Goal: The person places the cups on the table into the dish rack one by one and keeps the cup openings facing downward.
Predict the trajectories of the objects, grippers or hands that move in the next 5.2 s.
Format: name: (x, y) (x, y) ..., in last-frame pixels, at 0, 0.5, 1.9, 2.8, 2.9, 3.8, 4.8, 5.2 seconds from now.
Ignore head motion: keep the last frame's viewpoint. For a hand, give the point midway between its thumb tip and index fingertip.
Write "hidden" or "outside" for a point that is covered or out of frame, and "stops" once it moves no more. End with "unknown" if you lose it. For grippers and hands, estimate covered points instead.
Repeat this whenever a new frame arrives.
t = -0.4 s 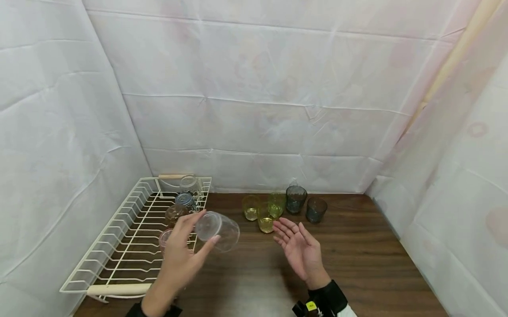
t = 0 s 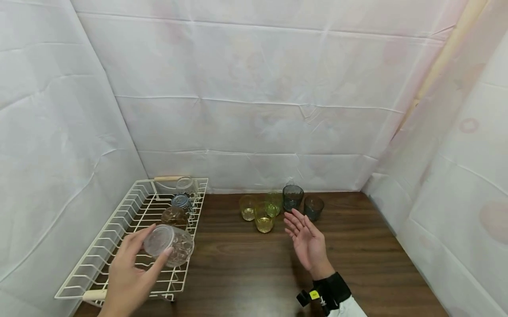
clear glass cup: (169, 245) (155, 254) (153, 266) (151, 270) (152, 271) (157, 274) stops
left hand: (161, 240) (144, 249) (143, 260) (143, 265) (144, 266) (152, 270) stops

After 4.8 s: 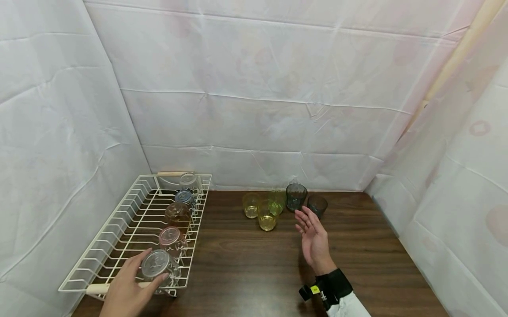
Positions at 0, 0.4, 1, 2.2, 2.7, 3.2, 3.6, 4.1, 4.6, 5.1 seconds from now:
yellow glass cup: (268, 215) (268, 215) (268, 215) (268, 215) (268, 215) (266, 215) (266, 214) (267, 211) (266, 208) (278, 209)
left hand: (155, 266) (156, 266) (155, 265) (163, 260) (170, 261) (173, 261) (172, 261) (171, 261) (172, 261) (176, 261)
right hand: (308, 210) (306, 209) (296, 209) (265, 207) (262, 208) (264, 210) (265, 208) (271, 203) (280, 202) (287, 208)

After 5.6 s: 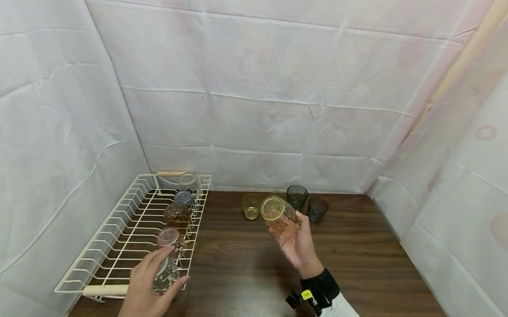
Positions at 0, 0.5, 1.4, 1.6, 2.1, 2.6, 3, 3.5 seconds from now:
yellow glass cup: (279, 215) (279, 216) (267, 224) (268, 227) (267, 230) (266, 230) (256, 226) (220, 212)
left hand: (177, 266) (186, 265) (249, 235) (258, 231) (263, 227) (262, 228) (252, 224) (217, 210)
right hand: (286, 211) (286, 212) (274, 217) (272, 220) (271, 222) (271, 223) (268, 221) (282, 214)

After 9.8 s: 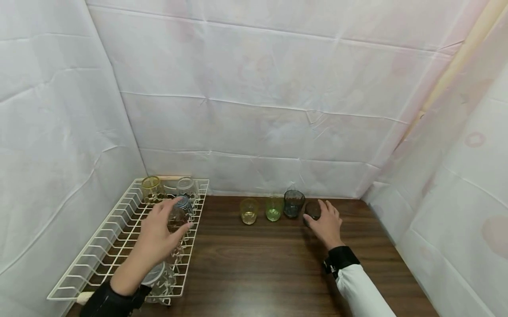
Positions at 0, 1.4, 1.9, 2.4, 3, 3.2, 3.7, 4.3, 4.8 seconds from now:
smoky gray glass cup: (313, 212) (311, 216) (311, 219) (311, 219) (306, 216) (303, 216) (297, 214) stops

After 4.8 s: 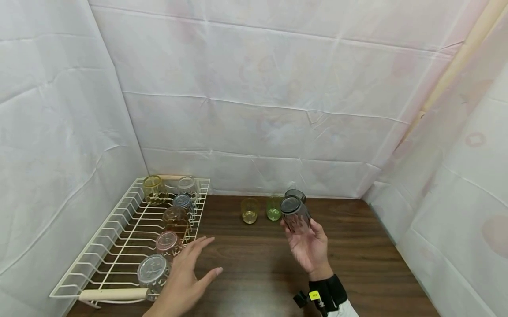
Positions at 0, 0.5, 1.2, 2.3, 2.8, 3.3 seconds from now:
smoky gray glass cup: (295, 214) (291, 216) (280, 222) (271, 227) (267, 227) (254, 218)
left hand: (217, 255) (221, 252) (253, 224) (272, 220) (267, 220) (255, 213)
right hand: (301, 214) (297, 216) (285, 220) (276, 225) stops

